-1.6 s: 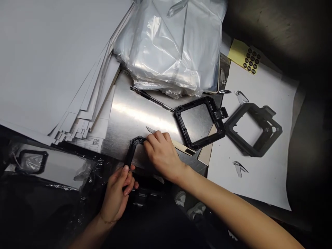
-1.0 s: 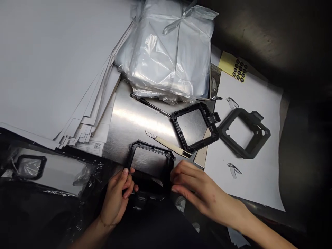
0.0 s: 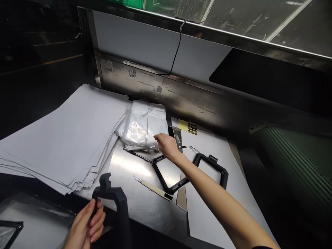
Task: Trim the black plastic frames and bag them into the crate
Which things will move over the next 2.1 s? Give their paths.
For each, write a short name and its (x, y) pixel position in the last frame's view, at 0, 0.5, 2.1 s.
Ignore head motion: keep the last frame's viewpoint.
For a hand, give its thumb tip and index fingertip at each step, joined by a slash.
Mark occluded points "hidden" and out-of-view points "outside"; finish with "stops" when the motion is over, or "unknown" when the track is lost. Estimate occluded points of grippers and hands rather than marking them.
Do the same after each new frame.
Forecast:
black plastic frame: (110, 214) (115, 218) outside
clear plastic bag: hidden (147, 130) outside
left hand: (97, 197)/(102, 206) (104, 201)/(110, 211) outside
right hand: (157, 139)/(154, 139) (153, 145)/(155, 148) outside

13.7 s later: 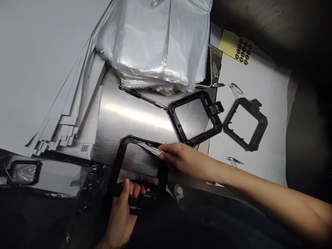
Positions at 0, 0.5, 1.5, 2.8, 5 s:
black plastic frame: (140, 173) (141, 172) (136, 173) (136, 174) (119, 221)
cream-handled craft knife: (169, 156) (169, 150) (160, 128) stops
left hand: (127, 177)/(132, 194) (128, 176)/(133, 193) (127, 177)/(132, 192) (129, 178)/(134, 192) (78, 201)/(98, 233)
right hand: (160, 154)/(161, 163) (160, 145)/(152, 142) (135, 143)/(136, 148) (134, 144)/(136, 149) outside/(238, 19)

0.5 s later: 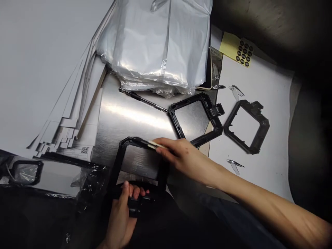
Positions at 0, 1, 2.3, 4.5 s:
black plastic frame: (140, 174) (136, 175) (136, 176) (117, 224)
cream-handled craft knife: (169, 152) (159, 130) stops
left hand: (127, 178)/(132, 195) (127, 179)/(131, 194) (129, 180)/(133, 194) (76, 204)/(96, 236)
right hand: (160, 147)/(151, 145) (134, 145)/(136, 150) (134, 147)/(136, 151) outside/(236, 25)

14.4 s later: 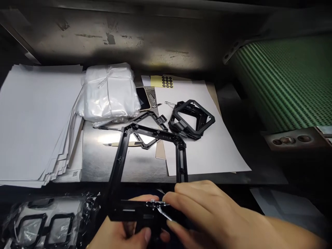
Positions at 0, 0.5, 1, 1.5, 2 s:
black plastic frame: (148, 173) (129, 177) (117, 179) (109, 182) (114, 179)
metal nail clipper: (160, 207) (187, 149) (182, 153) stops
cream-handled craft knife: (129, 144) (129, 144) (129, 144) (125, 141) (137, 159)
right hand: (176, 219)/(164, 207) (192, 155)/(189, 153) (154, 149)/(150, 145) (118, 143)/(116, 142) (128, 157)/(121, 156)

